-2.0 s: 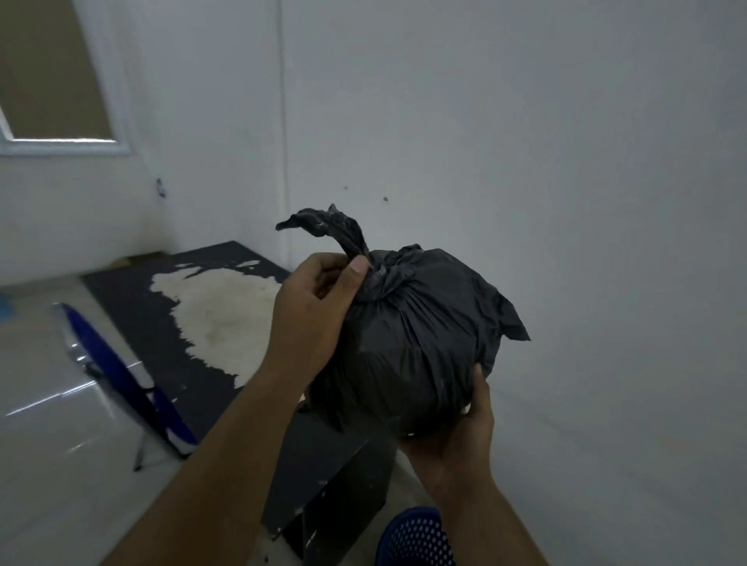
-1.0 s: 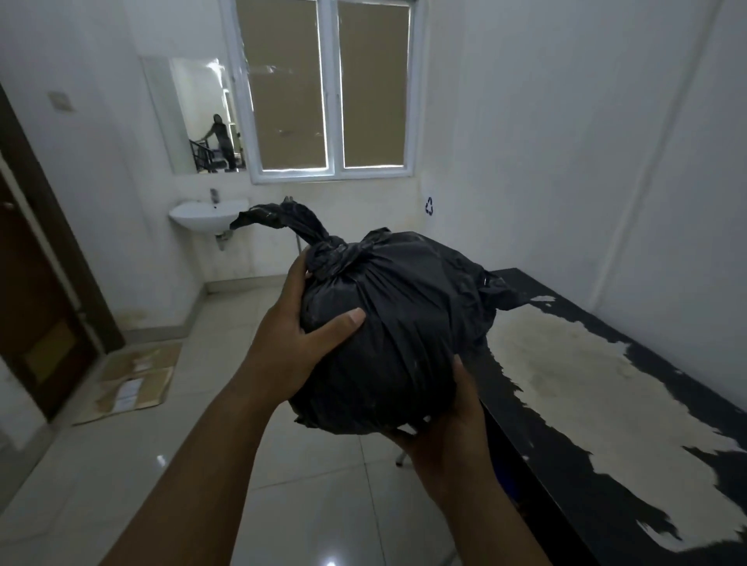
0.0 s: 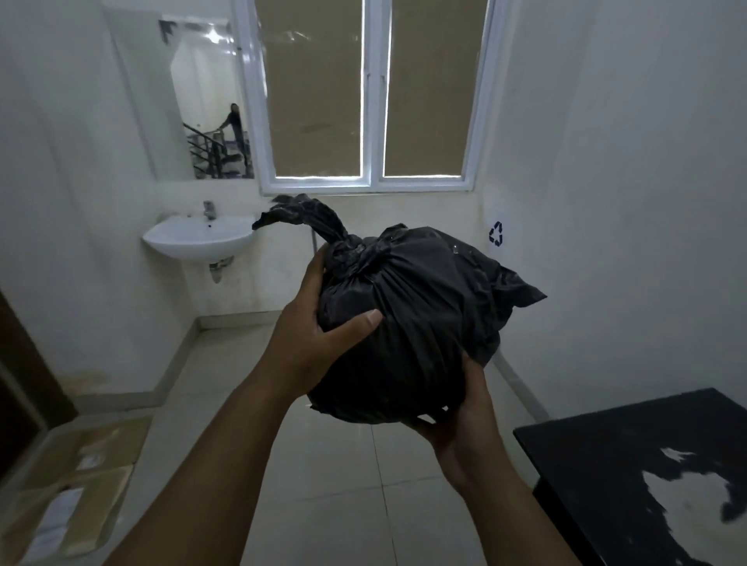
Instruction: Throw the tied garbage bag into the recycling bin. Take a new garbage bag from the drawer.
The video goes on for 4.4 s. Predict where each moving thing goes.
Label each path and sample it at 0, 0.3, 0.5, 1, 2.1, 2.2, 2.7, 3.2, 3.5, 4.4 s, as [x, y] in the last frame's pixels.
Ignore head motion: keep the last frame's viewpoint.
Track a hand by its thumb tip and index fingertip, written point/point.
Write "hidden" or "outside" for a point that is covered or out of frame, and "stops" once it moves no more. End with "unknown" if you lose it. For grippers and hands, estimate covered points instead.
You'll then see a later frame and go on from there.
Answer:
tied full black garbage bag: [403, 323] [378, 248] [391, 236] [412, 206] [464, 233] [462, 244] [453, 287] [452, 300] stops
left hand: [380, 310]/[342, 234] [359, 229]/[347, 190] [377, 218]/[368, 189] [402, 191]/[397, 178] [449, 225]/[454, 218] [448, 237]/[453, 232] [441, 282]/[442, 283] [445, 301]/[446, 299] [449, 302]/[449, 301] [452, 238]/[453, 239]
right hand: [454, 353]/[442, 347] [410, 279]/[408, 281] [416, 261]/[416, 266] [429, 223]/[438, 224] [459, 246]/[467, 252] [457, 254]/[465, 262] [448, 295]/[450, 293] [449, 301]/[466, 298] [447, 307]/[456, 301] [466, 233]/[467, 237]

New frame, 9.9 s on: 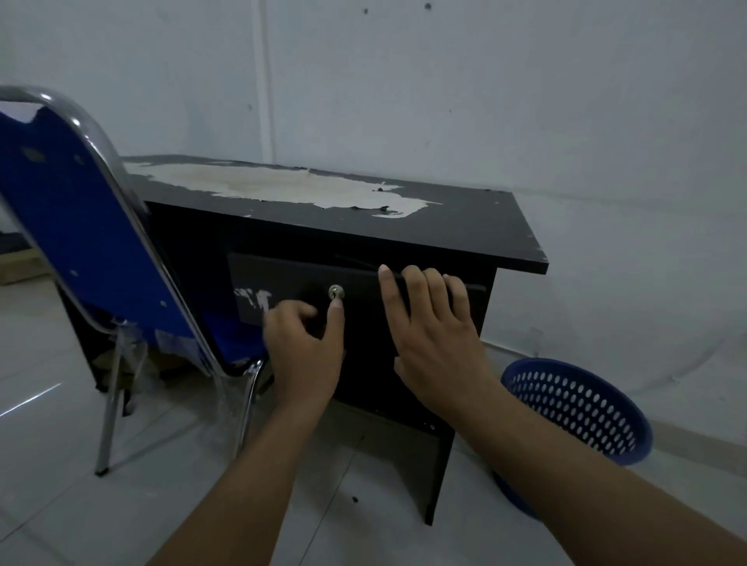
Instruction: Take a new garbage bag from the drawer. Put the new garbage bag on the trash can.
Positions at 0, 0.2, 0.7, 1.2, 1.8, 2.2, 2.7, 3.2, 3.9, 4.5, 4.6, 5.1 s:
black desk drawer with lock: [356, 309] [349, 322] [337, 343] [338, 349] [342, 348] [353, 300] [369, 294] [378, 280] [389, 267] [395, 270] [395, 270] hidden
empty black garbage bag: hidden hidden [342, 281] [352, 293] [363, 240] [368, 223] [402, 394] [425, 351] [432, 364] [454, 384] [459, 394] [549, 364]
left hand: [335, 300]/[318, 315] [293, 261]/[269, 307] [302, 289]/[287, 310] [300, 294]/[289, 315] [295, 289]/[261, 323] [308, 249]/[277, 293] [331, 244]/[301, 277] [350, 252]/[322, 266] [378, 274]/[328, 263] [441, 348]/[436, 353] [458, 365]/[446, 350] [523, 329]/[528, 330]
right hand: [414, 341]/[399, 267] [416, 348]/[397, 280] [346, 298]/[359, 296] [389, 307]/[378, 301] [407, 239]/[358, 233] [422, 237]/[409, 227] [428, 344]/[451, 347] [465, 302]/[480, 308] [460, 308]/[464, 293] [482, 338]/[487, 368] [489, 349]/[494, 381] [587, 330]/[593, 355]

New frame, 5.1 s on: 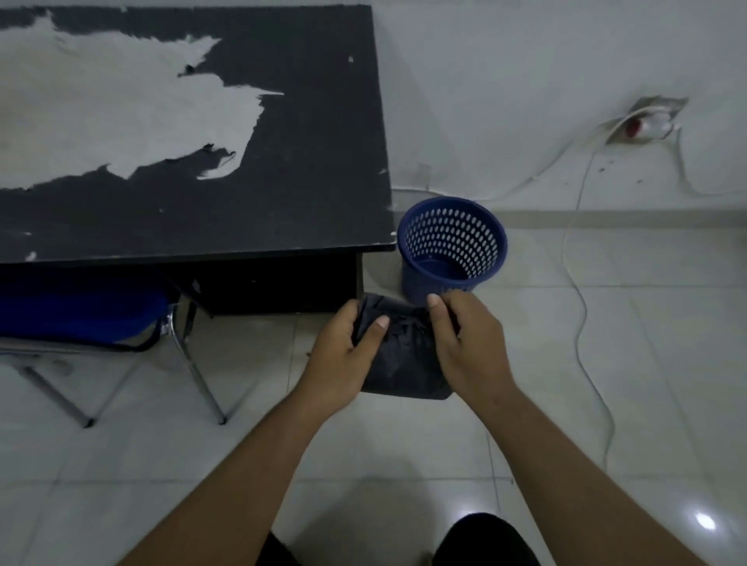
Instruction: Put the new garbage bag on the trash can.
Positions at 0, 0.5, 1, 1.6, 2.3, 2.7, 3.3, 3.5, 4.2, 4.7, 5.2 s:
empty black garbage bag: [403, 350] [584, 154] outside outside outside outside outside outside outside outside outside
left hand: [383, 315]/[388, 310] [518, 23]/[557, 70] outside outside outside outside outside outside outside outside outside
right hand: [433, 298]/[437, 319] [615, 166]/[608, 86] outside outside outside outside outside outside outside outside outside

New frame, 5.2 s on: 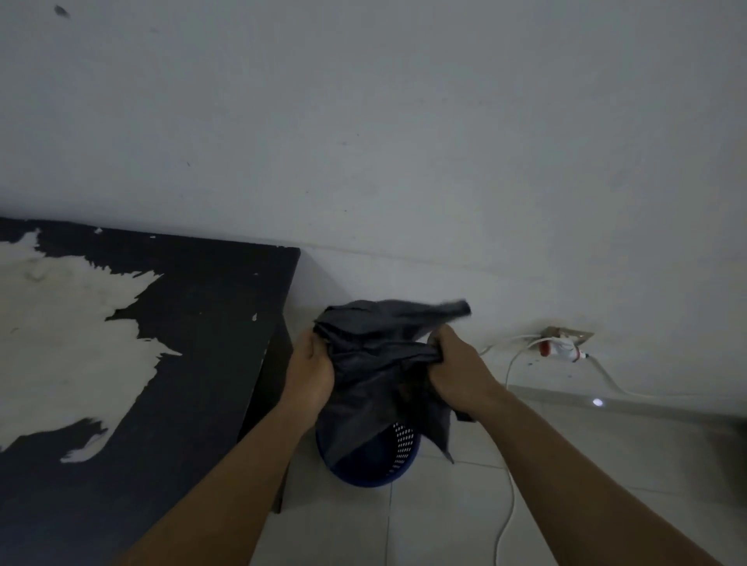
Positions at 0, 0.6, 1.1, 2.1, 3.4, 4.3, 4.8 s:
empty black garbage bag: [379, 368] [382, 370] [363, 401] [376, 396] [376, 435] [376, 435] [368, 423]
left hand: [325, 327]/[336, 318] [346, 335]/[340, 334] [342, 367]/[352, 366] [342, 376]/[355, 371] [360, 411]/[359, 412] [359, 437]/[347, 424] [364, 407]/[360, 405]
right hand: [431, 356]/[432, 354] [419, 372]/[400, 357] [374, 401]/[369, 403] [367, 426]/[370, 431] [358, 404]/[357, 410] [390, 416]/[393, 416] [376, 406]/[377, 398]

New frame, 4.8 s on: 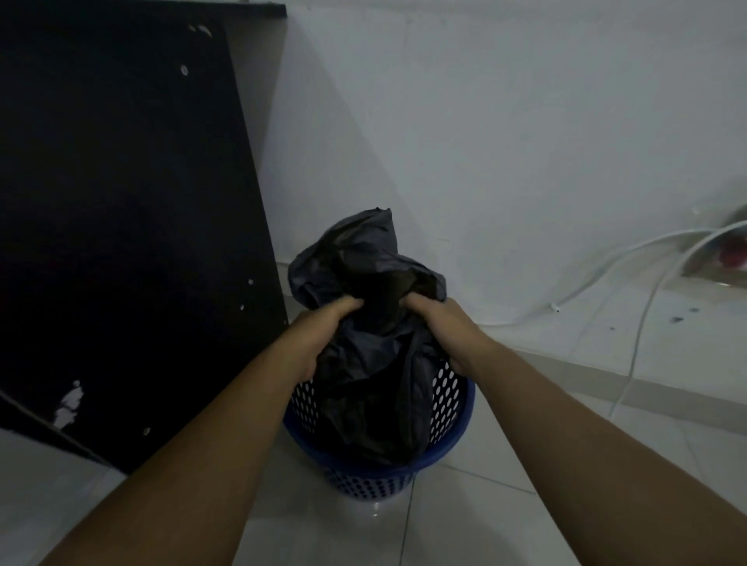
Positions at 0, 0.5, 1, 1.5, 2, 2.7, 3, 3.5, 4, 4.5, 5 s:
empty black garbage bag: [373, 344] [376, 351] [375, 360] [377, 356] [380, 354] [377, 363] [378, 361] [387, 398] [384, 389] [375, 375] [374, 392]
left hand: [367, 303]/[362, 313] [272, 321]/[278, 338] [289, 340]/[267, 305] [422, 440]/[406, 405] [439, 481]/[409, 414] [352, 413]/[322, 376] [339, 429]/[302, 336] [313, 361]/[301, 364] [328, 366]/[309, 315] [359, 320]/[346, 311] [327, 309]/[328, 341]
right hand: [392, 303]/[396, 306] [493, 321]/[494, 331] [490, 339]/[493, 350] [475, 336]/[475, 356] [362, 379]/[377, 395] [412, 412]/[453, 347] [417, 395]/[425, 377] [394, 427]/[424, 443] [417, 347]/[425, 305] [419, 340]/[435, 309] [439, 340]/[453, 362]

